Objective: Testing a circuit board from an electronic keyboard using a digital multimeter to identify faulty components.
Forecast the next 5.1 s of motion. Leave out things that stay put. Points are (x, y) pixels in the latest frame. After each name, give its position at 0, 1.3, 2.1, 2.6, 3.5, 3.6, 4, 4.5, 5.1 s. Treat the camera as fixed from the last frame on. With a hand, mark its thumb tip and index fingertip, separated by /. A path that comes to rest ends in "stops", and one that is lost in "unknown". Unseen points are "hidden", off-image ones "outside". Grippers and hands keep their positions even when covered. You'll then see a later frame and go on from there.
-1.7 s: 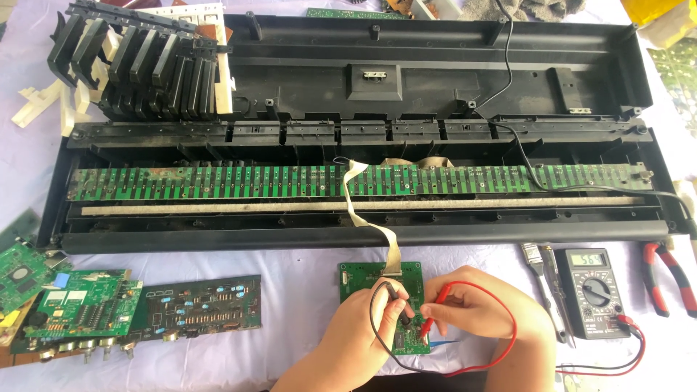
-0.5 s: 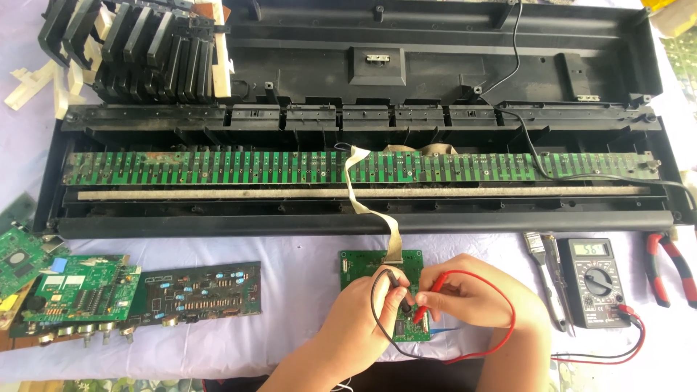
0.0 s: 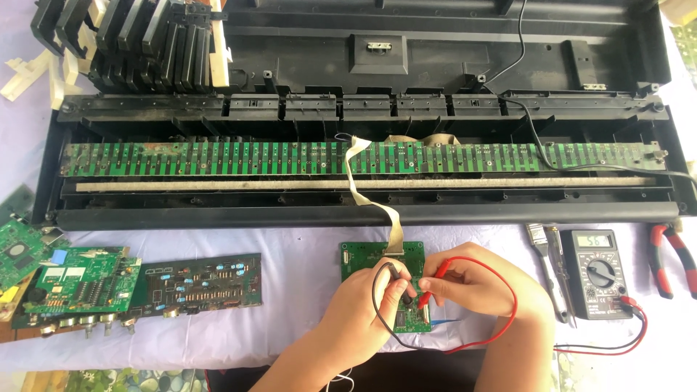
red multimeter probe: (432, 283) (437, 286) (446, 292) (440, 284) stops
right hand: (420, 284)/(438, 304) (421, 293)/(438, 305) (422, 294)/(445, 305) (418, 290)/(450, 296) (417, 294)/(448, 295) (417, 293)/(450, 295) (421, 293)/(449, 294) (423, 293)/(448, 295) (418, 296)/(447, 300)

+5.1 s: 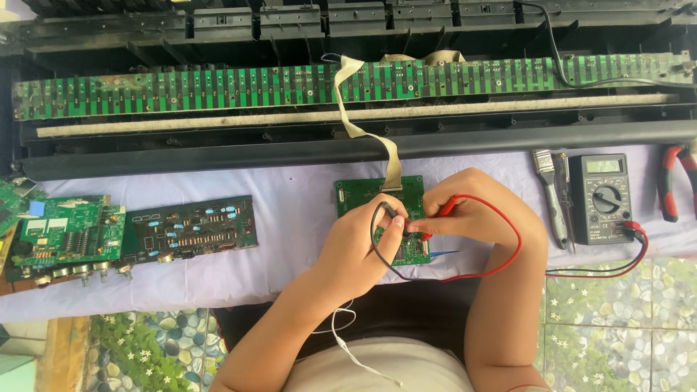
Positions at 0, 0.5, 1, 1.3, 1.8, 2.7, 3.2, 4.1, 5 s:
red multimeter probe: (440, 216) (437, 203) (428, 184) stops
black multimeter probe: (393, 213) (372, 210) (363, 197) (365, 201) (364, 200) (364, 201) (365, 201) (370, 204) (370, 205)
left hand: (399, 218)/(405, 225) (373, 212)/(382, 214) (365, 200)/(379, 191) (371, 201)/(379, 195) (367, 202)/(377, 198) (368, 202)/(378, 197) (369, 202)/(379, 197) (373, 204)/(384, 200) (374, 206)/(385, 201)
right hand: (416, 229)/(447, 231) (415, 206)/(433, 214) (411, 186)/(411, 186) stops

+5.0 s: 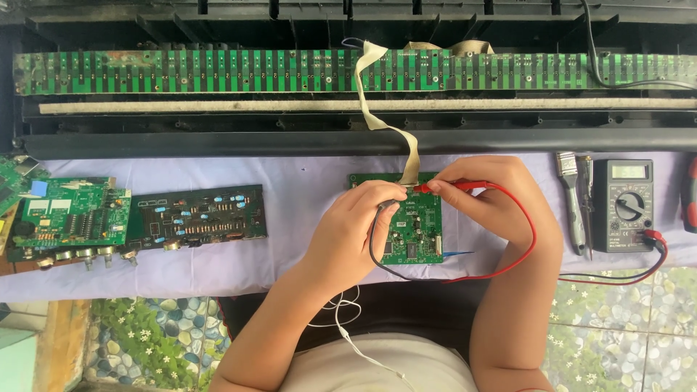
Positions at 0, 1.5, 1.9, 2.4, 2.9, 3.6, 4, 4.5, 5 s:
red multimeter probe: (449, 186) (450, 186) (450, 186) (451, 186) (451, 185) (419, 205) (399, 199) (398, 196) (412, 197)
black multimeter probe: (389, 203) (392, 203) (393, 204) (394, 205) (393, 209) (338, 195) (328, 187) stops
left hand: (393, 203)/(405, 199) (395, 203)/(409, 197) (396, 205)/(408, 199) (396, 206)/(410, 200) (395, 206)/(410, 201) (341, 197)/(351, 194) (333, 189)/(347, 187) stops
right hand: (433, 186)/(431, 185) (436, 185)/(434, 186) (436, 185)/(434, 186) (436, 183)/(435, 188) (437, 183)/(436, 189) (411, 210)/(397, 206) (387, 203)/(378, 199) (389, 202)/(377, 199) (402, 198)/(392, 196)

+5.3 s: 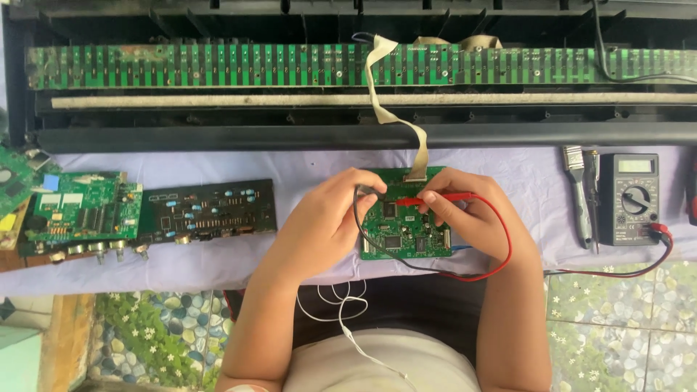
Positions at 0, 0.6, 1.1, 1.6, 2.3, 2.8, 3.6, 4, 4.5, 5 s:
black multimeter probe: (369, 191) (364, 193) (362, 185) (366, 185) (365, 187) (376, 204) (369, 199) (367, 195) (363, 188) (368, 191)
left hand: (372, 196)/(381, 192) (363, 194)/(373, 199) (361, 188)/(372, 190) (365, 189)/(378, 188) (365, 192)/(377, 195) (378, 206)/(386, 210) (373, 203)/(378, 210) (369, 197)/(379, 203) (364, 192)/(376, 193) (370, 194)/(380, 196)
right hand: (425, 195)/(418, 204) (439, 189)/(432, 204) (442, 185)/(433, 195) (429, 192)/(424, 199) (440, 185)/(433, 204) (424, 198)/(429, 218) (439, 185)/(432, 208) (438, 184)/(429, 205) (435, 188)/(428, 199) (430, 189)/(424, 200)

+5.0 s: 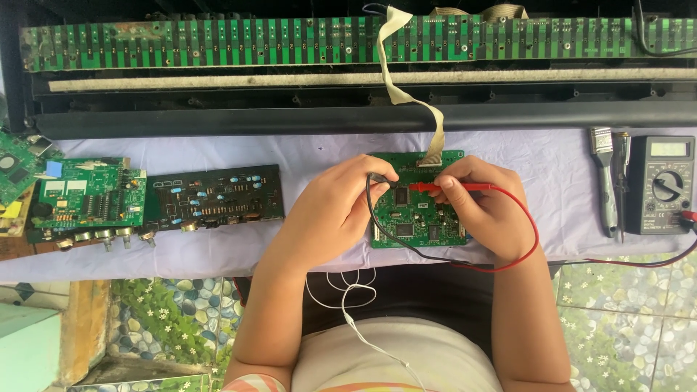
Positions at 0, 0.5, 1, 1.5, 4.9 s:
square green circuit board with ribbon cable: (417, 199) (417, 199) (417, 199) (417, 199) (466, 206)
red multimeter probe: (444, 186) (449, 193) (450, 195) (461, 189) hidden
black multimeter probe: (380, 179) (386, 190) (394, 195) (397, 195) hidden
left hand: (382, 182)/(393, 184) (389, 191)/(401, 195) (394, 196)/(407, 198) (395, 196)/(408, 198) (419, 138)/(420, 154)
right hand: (445, 175)/(438, 187) (448, 177)/(441, 194) (448, 177)/(443, 200) (464, 168)/(454, 189) (503, 293)/(491, 250)

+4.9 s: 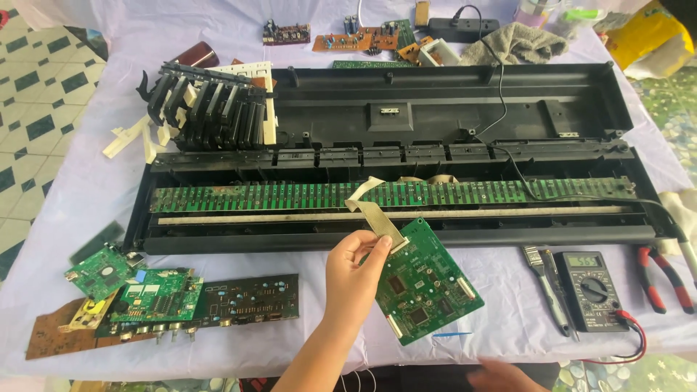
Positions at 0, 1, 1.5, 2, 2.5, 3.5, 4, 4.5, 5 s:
square green circuit board with ribbon cable: (423, 281) (432, 242) (409, 213) (396, 178) (394, 174) (397, 172) (383, 167) (379, 187) (362, 173)
left hand: (388, 239)/(391, 249) (379, 221)/(388, 211) (376, 228)/(384, 223) (367, 209)/(337, 234) (365, 213)/(351, 238) (361, 212)/(362, 232) (358, 208)/(366, 210) (372, 220)/(369, 230) (357, 207)/(343, 236)
right hand: (493, 389)/(478, 348) (492, 281)/(476, 256) (461, 221)/(442, 192) (442, 168)/(429, 157) (440, 178)/(419, 165) (422, 196)/(418, 195) (408, 188)/(400, 171) (404, 191)/(394, 175) (395, 205)/(395, 182)

